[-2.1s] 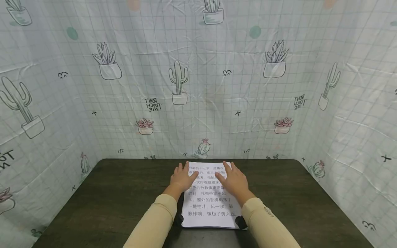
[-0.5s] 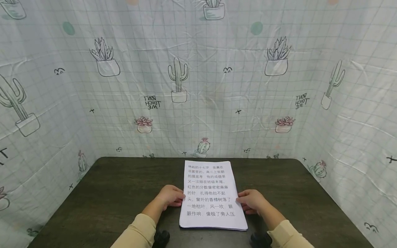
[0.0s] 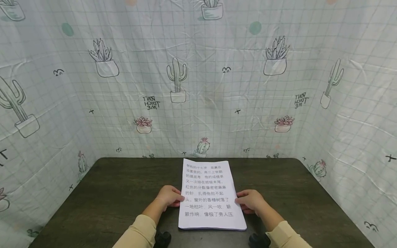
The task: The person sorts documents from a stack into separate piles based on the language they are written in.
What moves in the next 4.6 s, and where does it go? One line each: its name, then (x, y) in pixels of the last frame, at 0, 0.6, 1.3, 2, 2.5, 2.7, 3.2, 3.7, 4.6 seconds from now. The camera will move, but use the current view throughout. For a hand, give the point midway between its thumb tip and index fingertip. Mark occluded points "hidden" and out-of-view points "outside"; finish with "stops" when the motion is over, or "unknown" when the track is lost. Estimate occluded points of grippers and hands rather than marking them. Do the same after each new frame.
sheet with Chinese text: (209, 192) (207, 191) (208, 188) (222, 175) (242, 177) (251, 178) (264, 187) (263, 191) (257, 191)
left hand: (191, 196) (187, 195) (191, 188) (204, 180) (223, 181) (230, 182) (243, 189) (238, 190) (228, 184)
right hand: (242, 198) (240, 197) (240, 195) (254, 186) (277, 186) (285, 187) (299, 193) (298, 196) (290, 187)

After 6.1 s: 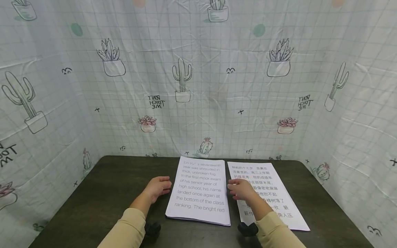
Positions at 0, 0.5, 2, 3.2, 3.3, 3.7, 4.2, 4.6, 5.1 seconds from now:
sheet with English text: (200, 188) (200, 188) (204, 190) (200, 180) (198, 179) (189, 177) (180, 177) (171, 177) (161, 178)
left hand: (177, 180) (179, 187) (183, 194) (179, 187) (177, 187) (168, 184) (160, 184) (151, 184) (141, 186)
right hand: (235, 184) (233, 189) (234, 196) (233, 187) (231, 186) (223, 184) (214, 183) (205, 183) (195, 184)

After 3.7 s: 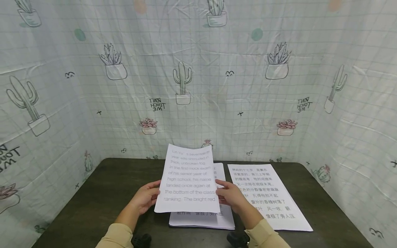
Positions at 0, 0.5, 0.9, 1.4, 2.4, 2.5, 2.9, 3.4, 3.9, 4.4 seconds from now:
sheet with English text: (189, 178) (180, 178) (171, 178) (161, 180) (146, 184) (145, 185) (142, 187) stops
left hand: (169, 185) (160, 185) (152, 186) (142, 187) (125, 190) (124, 191) (122, 192) (120, 193) (117, 192) (119, 186)
right hand: (223, 186) (214, 185) (205, 184) (195, 186) (179, 190) (178, 191) (176, 191) (172, 193) (171, 194) (177, 190)

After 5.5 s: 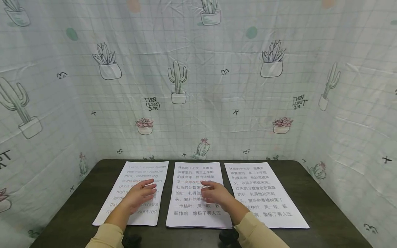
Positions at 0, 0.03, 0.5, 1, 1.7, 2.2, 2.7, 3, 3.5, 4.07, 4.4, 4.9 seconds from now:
sheet with Chinese text: (198, 192) (198, 192) (198, 192) (198, 192) (199, 192) (198, 192) (197, 188) (199, 182) (207, 179) (229, 177) (242, 177) (254, 181)
left hand: (162, 184) (163, 184) (172, 186) (177, 192) (180, 196) (178, 196) (178, 193) (180, 191) (188, 186) (209, 184) (222, 182) (233, 187)
right hand: (208, 188) (209, 188) (226, 187) (234, 192) (232, 196) (232, 196) (232, 196) (232, 193) (241, 188) (265, 186) (279, 185) (290, 189)

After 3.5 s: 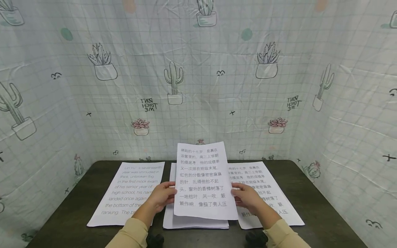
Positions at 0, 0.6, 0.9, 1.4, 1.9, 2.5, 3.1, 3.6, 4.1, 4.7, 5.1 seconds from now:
sheet with Chinese text: (203, 179) (225, 177) (239, 177) (250, 181) (255, 189) (257, 192) (254, 192) stops
left hand: (185, 186) (205, 184) (218, 182) (230, 187) (236, 192) (238, 193) (239, 190) (229, 187) (207, 184) (183, 183) (175, 184)
right hand: (237, 187) (260, 186) (274, 184) (285, 187) (288, 190) (292, 193) (295, 191) (289, 186) (270, 184) (243, 183) (231, 185)

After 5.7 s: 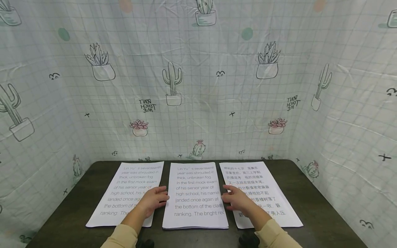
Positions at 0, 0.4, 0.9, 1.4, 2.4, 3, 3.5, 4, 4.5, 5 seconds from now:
sheet with English text: (194, 192) (194, 192) (195, 193) (194, 191) (196, 180) (180, 176) (162, 177) (149, 180) (141, 181) (133, 184)
left hand: (175, 192) (175, 197) (176, 199) (174, 200) (177, 193) (160, 189) (141, 190) (129, 194) (118, 196) (109, 197)
right hand: (229, 191) (229, 196) (228, 196) (229, 196) (230, 191) (215, 187) (197, 187) (185, 189) (176, 191) (167, 193)

